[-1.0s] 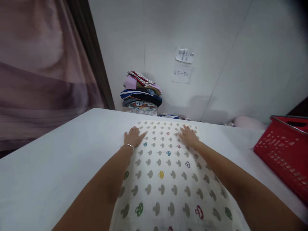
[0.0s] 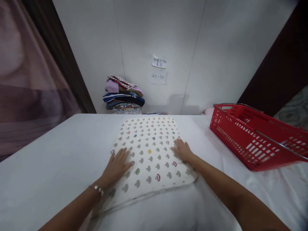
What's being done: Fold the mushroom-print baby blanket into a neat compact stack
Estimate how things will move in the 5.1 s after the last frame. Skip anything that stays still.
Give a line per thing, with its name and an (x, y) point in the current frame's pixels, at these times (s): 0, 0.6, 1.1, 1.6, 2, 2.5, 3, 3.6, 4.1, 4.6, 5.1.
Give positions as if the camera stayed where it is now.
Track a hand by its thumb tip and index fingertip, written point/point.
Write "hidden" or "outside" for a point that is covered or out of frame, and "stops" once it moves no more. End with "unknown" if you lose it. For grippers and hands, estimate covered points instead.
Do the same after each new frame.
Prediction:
left hand: (131, 161)/(129, 151) (127, 181)/(126, 169) (140, 202)/(142, 192) (140, 199)/(142, 195) (140, 194)/(141, 192) (146, 196)/(148, 193) (147, 197)/(149, 196) (147, 196)/(148, 197) (147, 198)/(148, 197) (143, 198)/(146, 196) (126, 202)/(134, 195)
right hand: (173, 147)/(175, 140) (193, 164)/(190, 156) (192, 187)/(185, 179) (171, 192)/(166, 187) (165, 186)/(161, 184) (166, 183)/(162, 183) (166, 188)/(159, 186) (166, 186)/(159, 182) (167, 187)/(159, 184) (160, 190)/(157, 188) (155, 190)/(150, 188)

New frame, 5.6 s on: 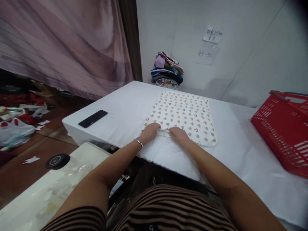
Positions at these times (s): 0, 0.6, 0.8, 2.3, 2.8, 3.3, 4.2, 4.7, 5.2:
white mushroom-print baby blanket: (182, 116) (182, 116) (182, 115) (179, 114) (178, 113) (175, 118) (171, 116) (171, 111) (170, 106)
left hand: (154, 131)/(160, 129) (157, 130)/(158, 130) (155, 131)/(155, 132) (148, 121)/(143, 119) unknown
right hand: (171, 133)/(169, 133) (170, 132)/(168, 132) (170, 134)/(166, 131) (217, 134)/(220, 132) (208, 133)/(211, 134) (192, 144)/(191, 144) (197, 125)/(194, 125) unknown

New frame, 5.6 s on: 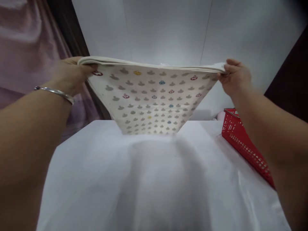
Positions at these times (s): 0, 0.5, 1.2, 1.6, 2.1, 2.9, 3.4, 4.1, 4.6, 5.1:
white mushroom-print baby blanket: (153, 96) (170, 150) (171, 159) (171, 161) (172, 161) (173, 161) (173, 161) (171, 160) (171, 162) (169, 158)
left hand: (103, 72)/(99, 67) (133, 172)/(134, 173) (125, 197)/(134, 188) (148, 198)/(155, 191) (157, 201)/(160, 196) (167, 197)/(169, 191) (167, 195)/(171, 192) stops
right hand: (224, 69)/(225, 64) (225, 173)/(226, 170) (231, 193)/(227, 190) (213, 202)/(206, 192) (197, 198)/(188, 193) (187, 191)/(184, 192) (188, 194)/(182, 190) (190, 195)/(184, 193) (190, 194)/(185, 193) (199, 191)/(193, 187)

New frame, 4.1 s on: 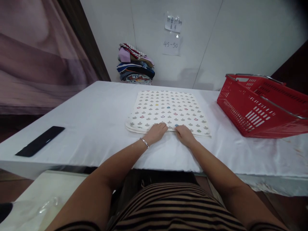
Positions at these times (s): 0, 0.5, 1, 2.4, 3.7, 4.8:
left hand: (163, 130)/(165, 131) (163, 131)/(164, 131) (162, 130)/(164, 131) (164, 132)/(166, 131) (162, 135)/(164, 135) (141, 130)/(142, 128)
right hand: (178, 132)/(174, 131) (178, 131)/(175, 131) (185, 131)/(181, 129) (210, 138)/(205, 133) (209, 133)/(211, 138) (208, 133)/(208, 131)

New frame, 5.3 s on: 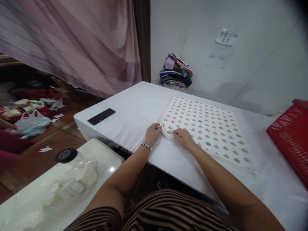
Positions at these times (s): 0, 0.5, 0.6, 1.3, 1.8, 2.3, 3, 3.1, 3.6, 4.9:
white mushroom-print baby blanket: (202, 128) (201, 128) (201, 127) (202, 127) (201, 127) (202, 125) (201, 125) (201, 125) (201, 122) (198, 121)
left hand: (161, 127)/(160, 126) (160, 127)/(160, 128) (160, 127)/(160, 127) (159, 126)/(159, 129) (159, 127)/(159, 129) (162, 121)/(161, 124) (162, 119)/(162, 122) (162, 119)/(162, 122) (160, 120)/(160, 123) (160, 121)/(160, 121)
right hand: (175, 134)/(172, 136) (166, 127)/(164, 129) (167, 127)/(165, 128) (163, 129)/(161, 129) (162, 131)/(161, 130) (163, 128)/(163, 127) (160, 130)/(158, 130) (162, 129)/(159, 130) (178, 113)/(179, 110) (172, 110)/(172, 110)

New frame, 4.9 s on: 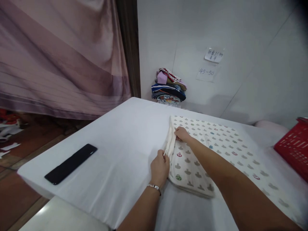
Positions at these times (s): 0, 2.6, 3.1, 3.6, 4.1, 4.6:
white mushroom-print baby blanket: (213, 151) (212, 153) (212, 153) (209, 153) (208, 153) (206, 152)
left hand: (165, 156)/(165, 155) (169, 145)/(169, 146) (171, 136)/(170, 138) (169, 133)/(167, 134) (169, 127)/(168, 129) (169, 120)/(168, 122)

